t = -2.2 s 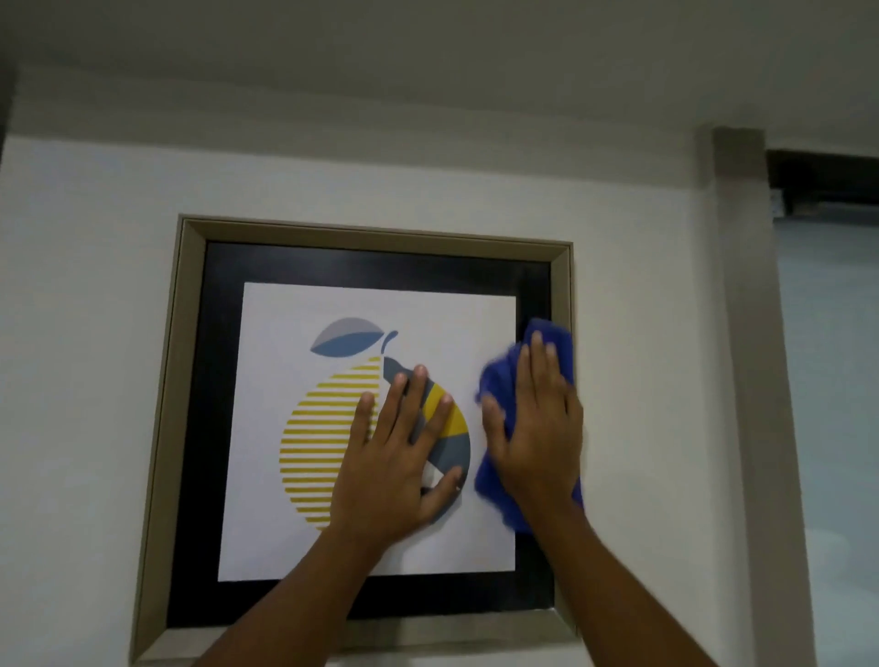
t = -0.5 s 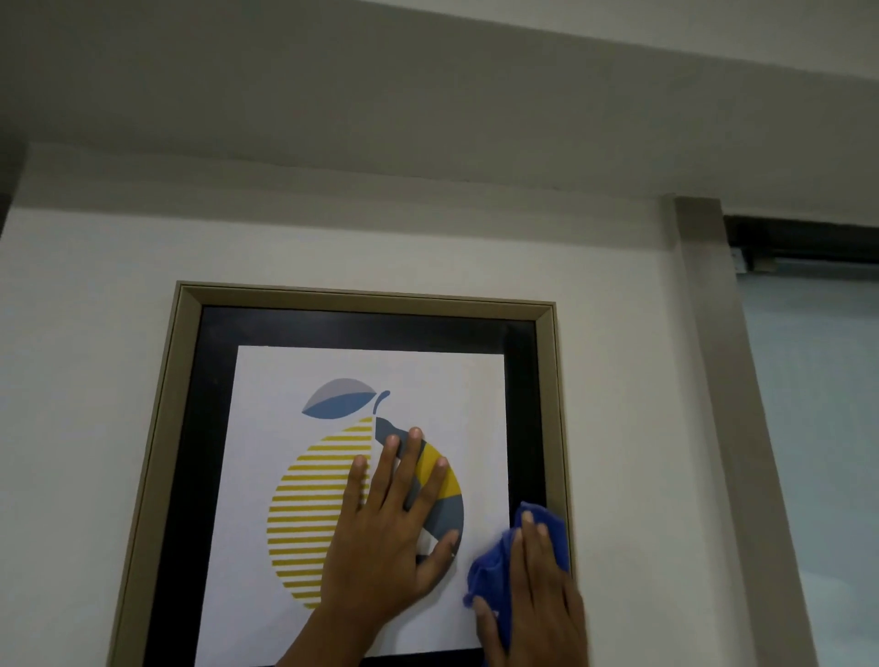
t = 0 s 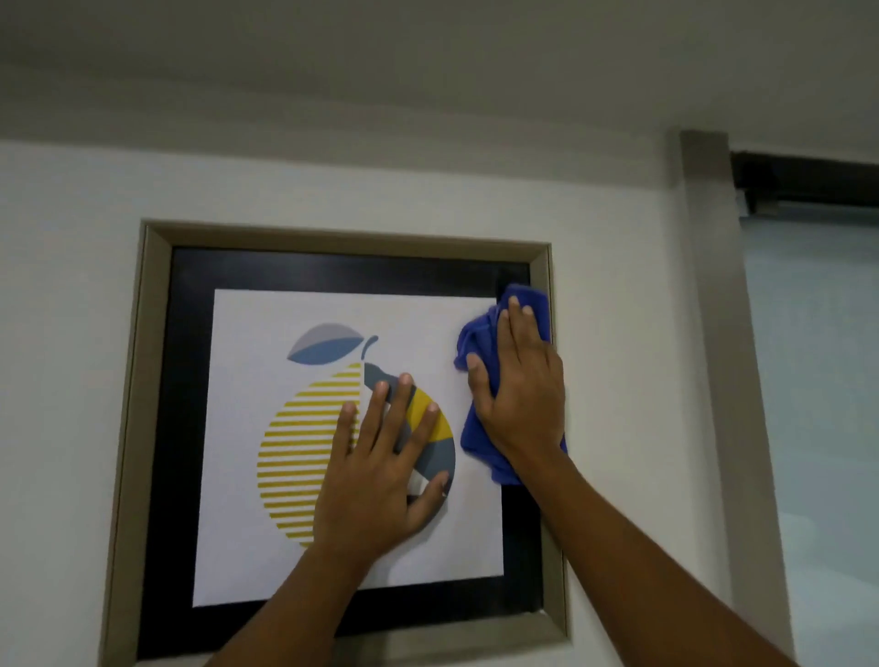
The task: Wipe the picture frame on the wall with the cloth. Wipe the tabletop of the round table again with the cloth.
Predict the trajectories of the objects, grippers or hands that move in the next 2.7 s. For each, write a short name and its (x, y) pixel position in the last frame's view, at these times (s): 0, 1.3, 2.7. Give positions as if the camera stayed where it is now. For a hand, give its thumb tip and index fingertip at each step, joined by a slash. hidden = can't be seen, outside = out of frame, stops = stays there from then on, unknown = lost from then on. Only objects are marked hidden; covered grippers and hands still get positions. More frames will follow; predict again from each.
blue cloth: (508, 385) (505, 369) outside
left hand: (443, 468)/(426, 400) (440, 469)/(425, 403) outside
right hand: (477, 374)/(515, 333) (462, 351)/(504, 297) outside

